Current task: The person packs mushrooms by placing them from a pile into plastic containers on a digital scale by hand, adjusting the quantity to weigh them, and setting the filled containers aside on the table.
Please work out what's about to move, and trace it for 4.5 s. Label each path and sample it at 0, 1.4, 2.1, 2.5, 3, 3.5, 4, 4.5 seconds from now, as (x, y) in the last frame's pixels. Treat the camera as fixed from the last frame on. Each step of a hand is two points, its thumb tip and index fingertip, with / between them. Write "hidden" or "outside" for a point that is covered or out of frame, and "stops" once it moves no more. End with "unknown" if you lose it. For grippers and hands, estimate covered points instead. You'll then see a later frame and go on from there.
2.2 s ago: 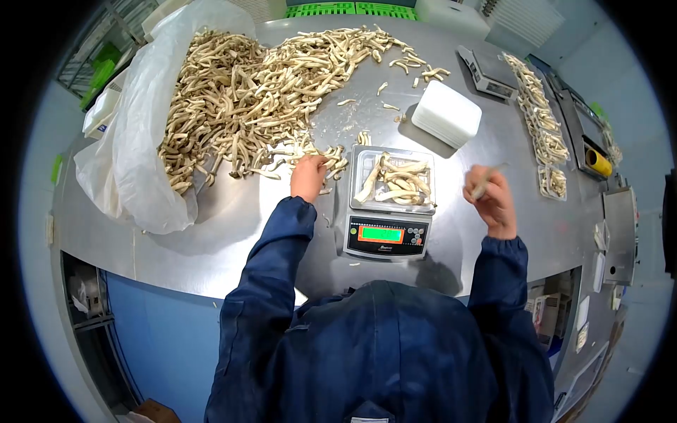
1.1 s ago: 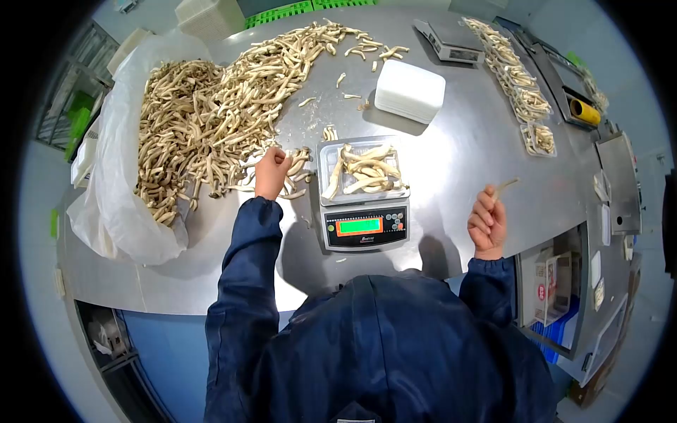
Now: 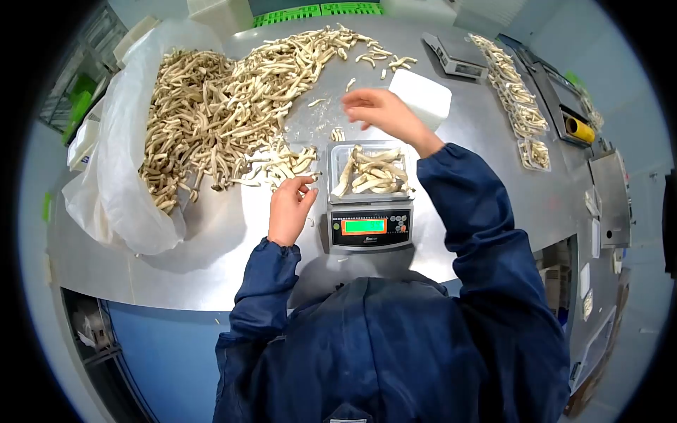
long thick mushroom: (345, 176) (348, 167) (323, 165) (334, 174) (369, 179) (369, 179) hidden hidden
left hand: (314, 191)/(309, 183) (335, 177)/(335, 167) (312, 182)/(307, 173) (319, 189)/(318, 178) (361, 187)/(364, 174) (356, 188)/(359, 175) (341, 187)/(356, 169) (370, 194)/(346, 141)
right hand: (350, 110)/(344, 102) (401, 150)/(398, 147) (395, 184)/(402, 178) (385, 173)/(387, 168) (427, 184)/(428, 179) (406, 192)/(411, 188) (400, 191)/(403, 185) (385, 167)/(387, 144)

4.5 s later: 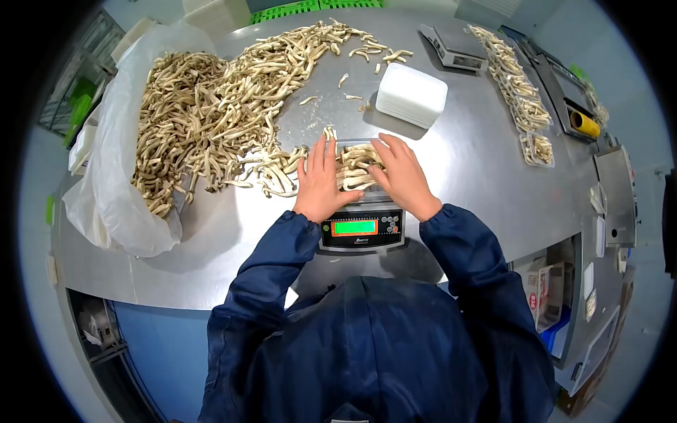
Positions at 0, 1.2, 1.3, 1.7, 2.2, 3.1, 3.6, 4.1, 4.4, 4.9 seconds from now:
short brown-capped mushroom: hidden (374, 134) (376, 134) (378, 138) (377, 137) (359, 140) (362, 134) (355, 149) hidden hidden
left hand: (359, 195)/(332, 141) (355, 175)/(347, 164) (361, 164)/(352, 157) (364, 165)/(353, 161) (346, 154)/(346, 151) (331, 158)/(336, 149) (357, 157)/(358, 152) (328, 159)/(329, 140) (345, 199)/(324, 149) (356, 199)/(331, 150)
right hand: (372, 167)/(374, 143) (380, 142)/(382, 137) (381, 143)/(385, 139) (382, 144)/(384, 142) (383, 142)/(383, 140) (367, 149)/(376, 147) (378, 135)/(379, 132) (364, 145)/(362, 141) (394, 162)/(393, 160) (347, 160)/(350, 152)

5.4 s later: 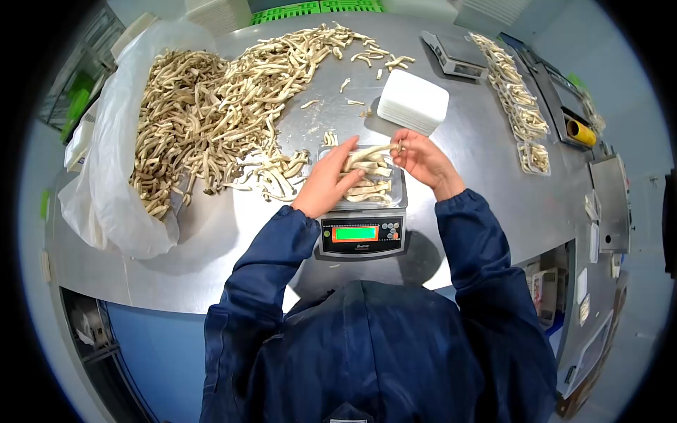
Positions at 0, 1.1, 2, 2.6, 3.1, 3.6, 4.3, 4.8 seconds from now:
clear plastic container: (361, 177) (361, 177) (361, 177) (361, 177) (361, 177) (361, 177) (361, 178) (430, 162)
left hand: (360, 169)/(357, 137) (348, 207)/(331, 152) (349, 226)/(344, 182) (362, 215)/(356, 172) (357, 214)/(347, 167) (349, 206)/(328, 152) (320, 211)/(297, 167) (283, 230)/(265, 200)
right hand: (400, 143)/(394, 138) (358, 193)/(354, 156) (386, 177)/(387, 156) (387, 188)/(391, 179) (389, 185)/(395, 159) (384, 168)/(388, 144) (392, 151)/(391, 154) (463, 176)/(461, 173)

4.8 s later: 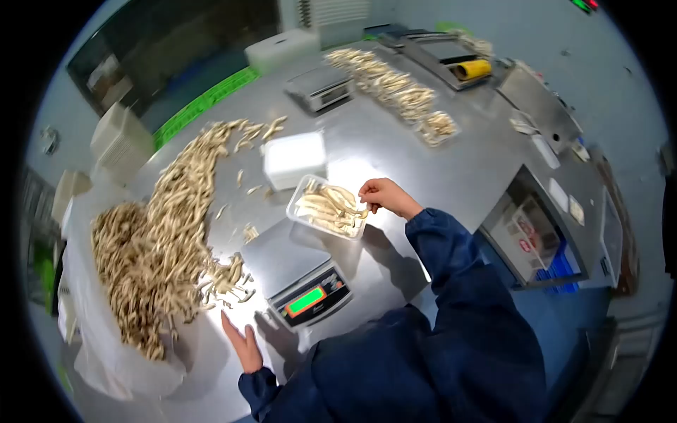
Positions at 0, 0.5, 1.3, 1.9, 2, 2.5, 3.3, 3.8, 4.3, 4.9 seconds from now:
clear plastic container: (329, 207) (466, 162) (456, 154) stops
clear plastic container: hidden hidden hidden (293, 158) (293, 158) (293, 158) (284, 163) (245, 269) (265, 221) (264, 265)
left hand: (248, 327)/(223, 311) (245, 315)/(224, 300) (247, 324)/(220, 309) (237, 354)/(204, 350) (241, 350)/(208, 345) (247, 348)/(215, 339) (249, 347)/(216, 336) (238, 312)/(240, 293) (257, 330)/(258, 311) (243, 352)/(242, 340)
right hand: (363, 200)/(361, 199) (475, 182)/(477, 180) (416, 150)/(415, 147) (297, 168)/(301, 166) (297, 168)/(302, 165) (293, 166)/(299, 165) (285, 162)/(282, 159) (241, 237)/(239, 248) (286, 205)/(277, 211) (308, 256)/(303, 242)

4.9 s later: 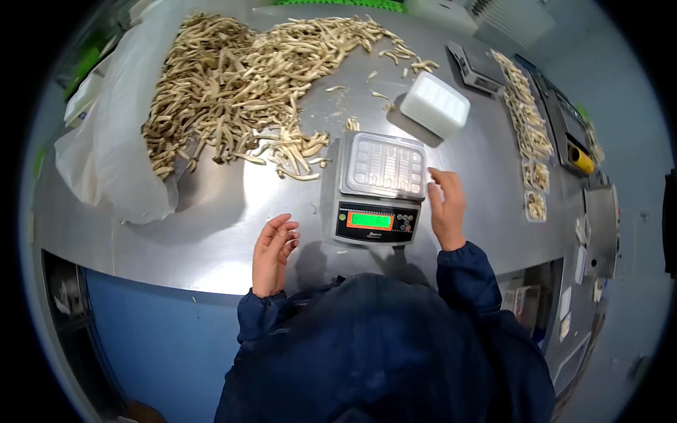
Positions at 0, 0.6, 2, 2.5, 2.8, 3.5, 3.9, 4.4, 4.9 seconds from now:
handful of mushrooms: (288, 146) (288, 146) (278, 137) (272, 129) (281, 123) (349, 95) (395, 160) (388, 166) (388, 166)
long slender mushroom: hidden hidden hidden (239, 105) (244, 91) (241, 168) (225, 205) (256, 200) (256, 181)
left hand: (283, 229)/(288, 215) (274, 212)/(267, 197) (241, 139)/(224, 132) (254, 129)/(249, 115) (255, 122)/(253, 107) (239, 196)/(241, 186) (240, 229)/(237, 219) (272, 221)/(269, 209) (267, 194)/(271, 192)
right hand: (427, 186)/(431, 171) (409, 228)/(411, 205) (289, 117)/(297, 121) (250, 107)/(252, 117) (262, 101)/(258, 110) (335, 73)/(322, 71) (386, 162)/(368, 143) (446, 177)/(445, 171) (436, 195)/(437, 196)

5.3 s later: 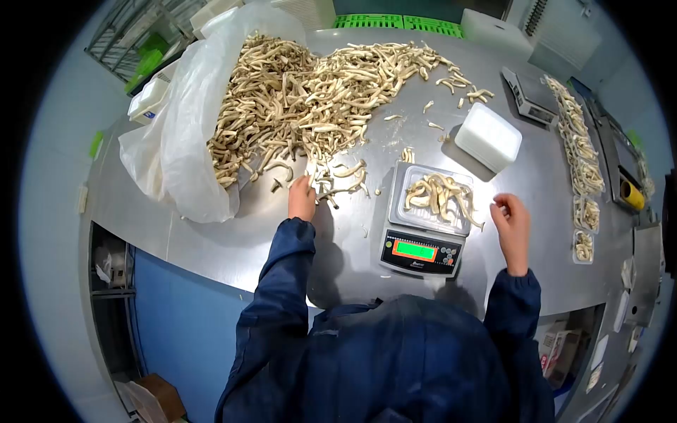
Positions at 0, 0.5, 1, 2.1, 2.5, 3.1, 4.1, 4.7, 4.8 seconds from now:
small bunch of mushrooms: (344, 181) (344, 181) (344, 173) (350, 164) (418, 172) (457, 189) (432, 185) (433, 193) (433, 193)
long white mushroom: hidden hidden hidden (344, 154) (431, 152) (479, 174) (398, 123) (335, 143) (312, 173)
left hand: (310, 189)/(311, 176) (328, 187)/(330, 160) (322, 168)/(317, 166) (336, 178)/(332, 163) (407, 179)/(412, 159) (461, 197)/(459, 176) (401, 138)/(419, 139) (345, 164)/(354, 162) (322, 191)/(327, 189)
right hand: (495, 207)/(498, 202) (509, 251)/(508, 248) (502, 250)/(500, 248) (499, 254)/(498, 252) (504, 255)/(503, 250) (498, 252)/(498, 248) (440, 197)/(440, 189) (496, 204)/(498, 192) (512, 217)/(512, 209)

